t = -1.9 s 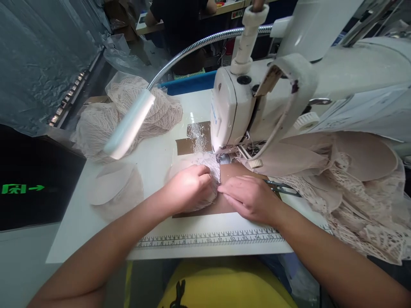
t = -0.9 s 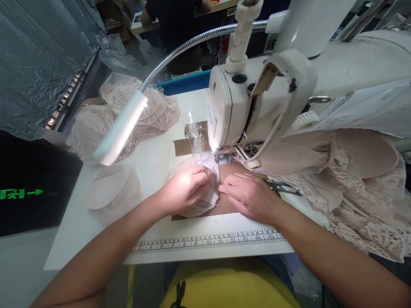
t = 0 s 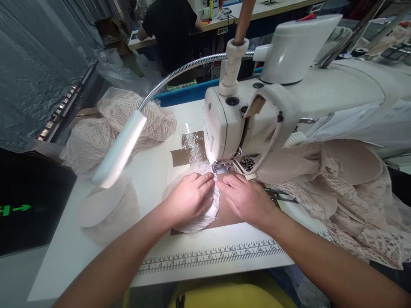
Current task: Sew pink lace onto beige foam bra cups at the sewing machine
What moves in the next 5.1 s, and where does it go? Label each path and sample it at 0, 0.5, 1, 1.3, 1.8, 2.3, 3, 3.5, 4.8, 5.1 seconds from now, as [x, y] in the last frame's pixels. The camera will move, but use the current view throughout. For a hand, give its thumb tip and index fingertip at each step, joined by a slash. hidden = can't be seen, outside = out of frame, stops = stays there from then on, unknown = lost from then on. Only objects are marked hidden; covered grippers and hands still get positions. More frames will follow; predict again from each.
foam bra cup with pink lace: [195, 196] [194, 191] [194, 190] [194, 190] [195, 188] [195, 180] [192, 175] [191, 176] [189, 171] [188, 172]
left hand: [213, 196]/[216, 181] [211, 189]/[214, 176] [187, 180]/[185, 182] [198, 189]/[197, 185] [198, 186]/[198, 184] [194, 178]/[194, 173] [188, 172]/[187, 166] [188, 177]/[187, 167] [213, 188]/[218, 180] [213, 188]/[219, 179]
right hand: [228, 188]/[219, 185] [228, 185]/[218, 179] [219, 207]/[217, 206] [221, 204]/[215, 201] [229, 191]/[216, 187] [227, 181]/[215, 174] [228, 183]/[215, 178] [227, 187]/[214, 180] [227, 190]/[216, 189] [227, 190]/[216, 189]

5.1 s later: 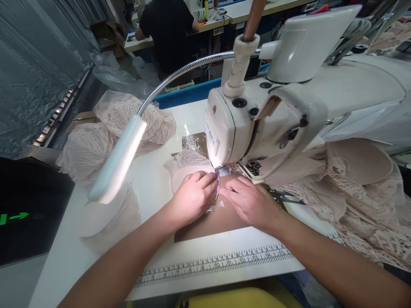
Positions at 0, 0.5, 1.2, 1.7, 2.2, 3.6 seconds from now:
foam bra cup with pink lace: [190, 175] [191, 175] [192, 174] [191, 173] [190, 172] [188, 165]
left hand: [217, 192]/[222, 182] [210, 193]/[216, 181] [211, 197]/[212, 194] [210, 191]/[214, 184] [211, 186]/[213, 179] [212, 186]/[216, 175]
right hand: [231, 193]/[220, 192] [231, 187]/[219, 181] [229, 196]/[217, 193] [229, 198]/[219, 197] [231, 191]/[219, 187] [231, 186]/[218, 179]

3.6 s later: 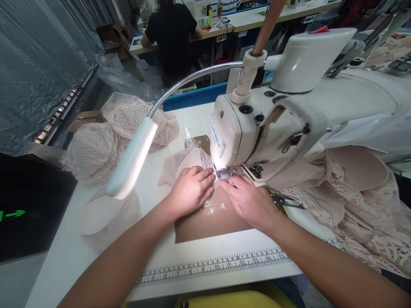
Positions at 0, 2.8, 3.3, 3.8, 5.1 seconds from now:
foam bra cup with pink lace: [190, 167] hidden hidden [176, 162] [176, 162]
foam bra cup with pink lace: [109, 216] hidden [200, 192] [199, 211] [211, 214]
right hand: [232, 189]/[220, 181] [231, 190]/[232, 195] [228, 221]/[243, 228] [228, 219]/[234, 216] [232, 203]/[238, 215]

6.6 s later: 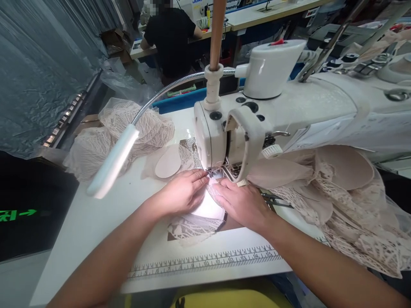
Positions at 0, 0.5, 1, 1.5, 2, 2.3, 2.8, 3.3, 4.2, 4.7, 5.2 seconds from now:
foam bra cup with pink lace: [199, 208] [195, 206] [192, 204] [192, 202] [190, 202] [191, 200] [191, 198] [190, 191] [187, 184] stops
left hand: [204, 194]/[211, 182] [209, 196]/[213, 191] [206, 195]/[212, 188] [203, 193]/[214, 190] [202, 194]/[212, 189] [202, 193]/[212, 185] [203, 194]/[213, 186] [201, 193]/[212, 184] [197, 202]/[204, 183] [192, 191]/[184, 199] [196, 205]/[193, 198]
right hand: [218, 192]/[214, 186] [227, 189]/[214, 188] [223, 191]/[215, 190] [225, 192]/[213, 188] [222, 190]/[213, 189] [222, 189]/[212, 185] [221, 189]/[211, 185] [223, 187]/[213, 186] [223, 192]/[211, 189] [223, 197]/[208, 194] [221, 198]/[207, 196]

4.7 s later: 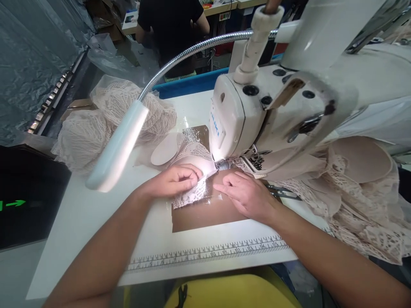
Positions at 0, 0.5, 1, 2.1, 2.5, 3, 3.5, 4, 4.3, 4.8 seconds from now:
left hand: [200, 182]/[191, 191] [204, 197]/[200, 190] [194, 196]/[190, 200] [209, 184]/[214, 176] [211, 191]/[214, 177] [209, 191]/[214, 182] [212, 199]/[211, 187] [207, 183]/[206, 185] [209, 185]/[217, 178] [214, 184]/[218, 173]

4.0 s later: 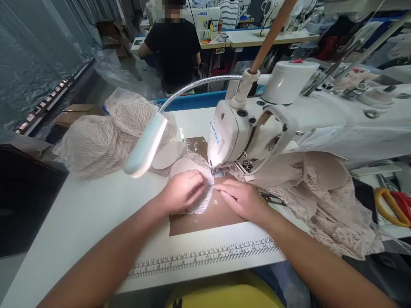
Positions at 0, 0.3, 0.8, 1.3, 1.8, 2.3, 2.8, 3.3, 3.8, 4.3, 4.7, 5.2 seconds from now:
left hand: [205, 186]/[203, 189] [206, 189]/[213, 184] [210, 188]/[214, 179] [207, 188]/[204, 192] [209, 185]/[210, 184] [212, 194]/[215, 182] [211, 195]/[214, 181] [212, 193]/[216, 180] [209, 194]/[215, 188] [208, 196]/[214, 187] [208, 197]/[214, 189] [208, 199]/[214, 195]
right hand: [225, 189]/[214, 187] [223, 189]/[212, 185] [226, 186]/[215, 180] [230, 188]/[218, 189] [224, 195]/[215, 197] [223, 195]/[213, 195] [223, 195]/[214, 193] [222, 196]/[214, 193] [217, 208]/[211, 202] [218, 206]/[211, 202] [220, 202]/[213, 200] [226, 193]/[222, 197]

